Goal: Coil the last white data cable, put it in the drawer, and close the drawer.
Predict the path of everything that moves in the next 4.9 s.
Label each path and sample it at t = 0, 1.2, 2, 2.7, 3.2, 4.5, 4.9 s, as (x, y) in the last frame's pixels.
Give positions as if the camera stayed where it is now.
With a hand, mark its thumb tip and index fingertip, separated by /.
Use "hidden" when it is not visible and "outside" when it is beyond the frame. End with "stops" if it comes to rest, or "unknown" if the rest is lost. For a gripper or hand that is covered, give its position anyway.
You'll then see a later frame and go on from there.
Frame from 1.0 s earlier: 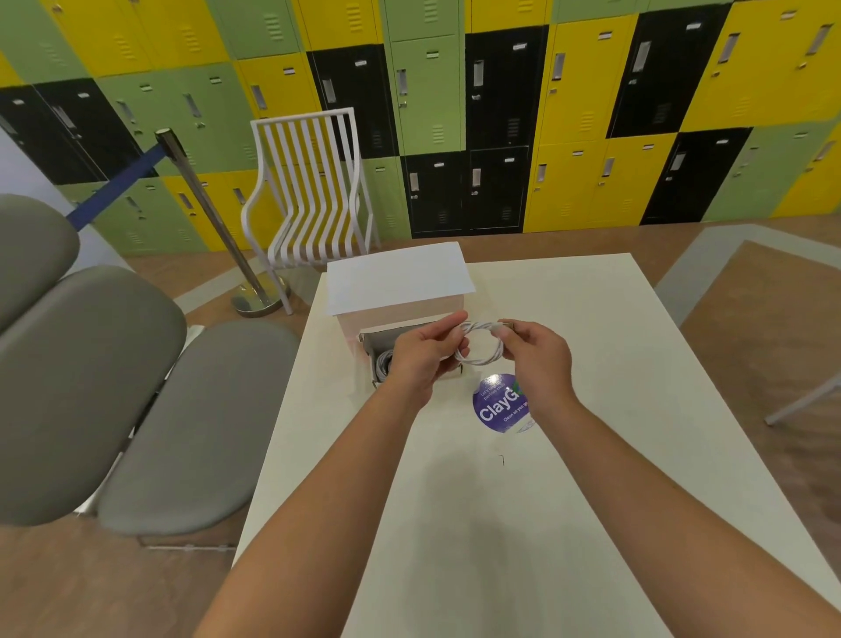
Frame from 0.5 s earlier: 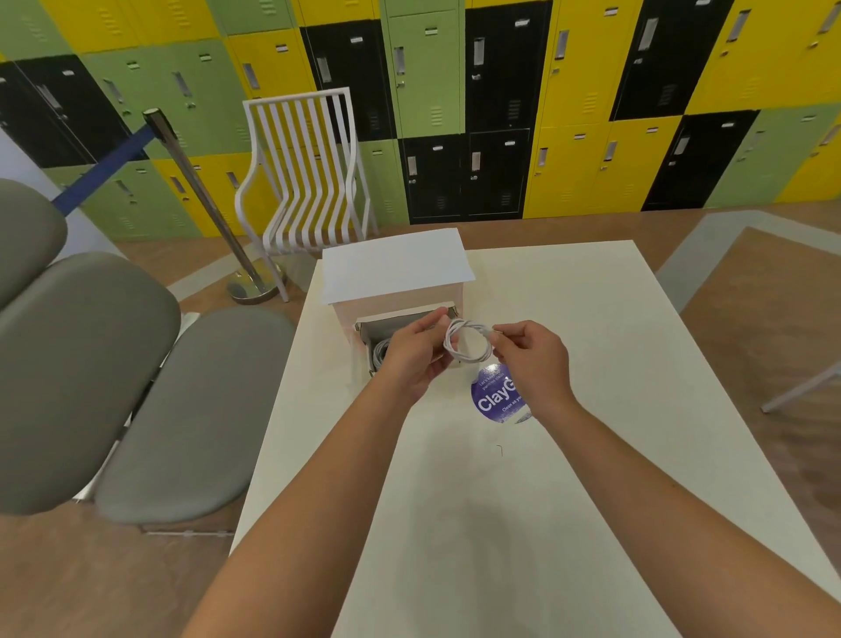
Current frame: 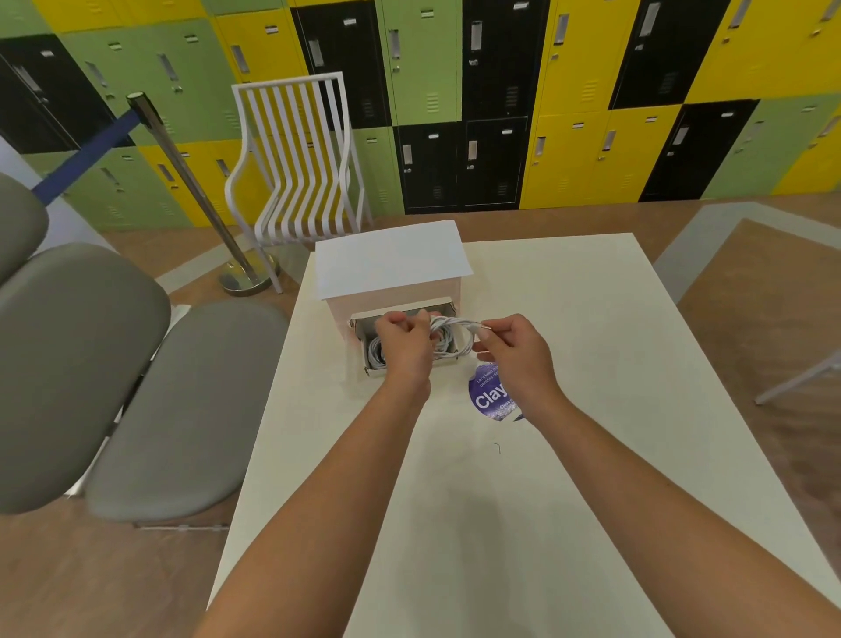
coiled white data cable: (452, 337) (399, 343) (391, 341) (391, 341) hidden hidden hidden
small white cardboard box with flip lid: (374, 329) (374, 329) (374, 329) (394, 308) (399, 326) stops
left hand: (423, 315)/(409, 316) (385, 348)/(378, 345) (371, 333)/(365, 344) (351, 331)/(360, 312) (360, 364)/(363, 339) (374, 366)/(380, 358) (384, 371)/(379, 356)
right hand: (482, 326)/(486, 330) (408, 336)/(415, 330) (419, 321)/(421, 336) (456, 310)/(447, 294) (465, 342)/(456, 323) (459, 354)/(456, 360) (434, 361)/(436, 341)

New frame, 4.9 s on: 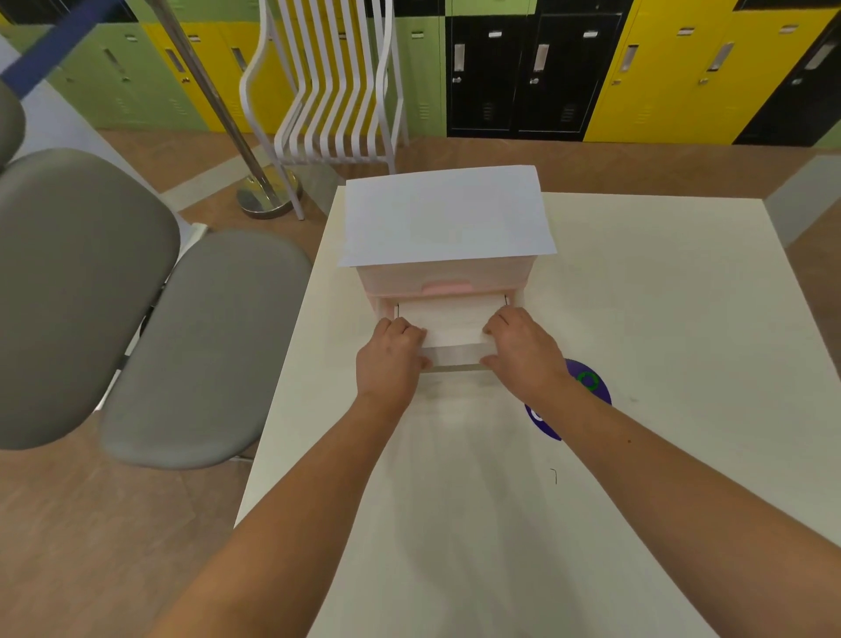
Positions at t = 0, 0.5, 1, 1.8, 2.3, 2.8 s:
left hand: (422, 361)/(417, 341) (428, 353)/(423, 320) (428, 354)/(423, 325) (442, 347)/(427, 318) (449, 344)/(444, 314) (449, 344)/(445, 320)
right hand: (485, 356)/(490, 329) (492, 362)/(490, 330) (483, 345)/(481, 318) (470, 345)/(469, 316) stops

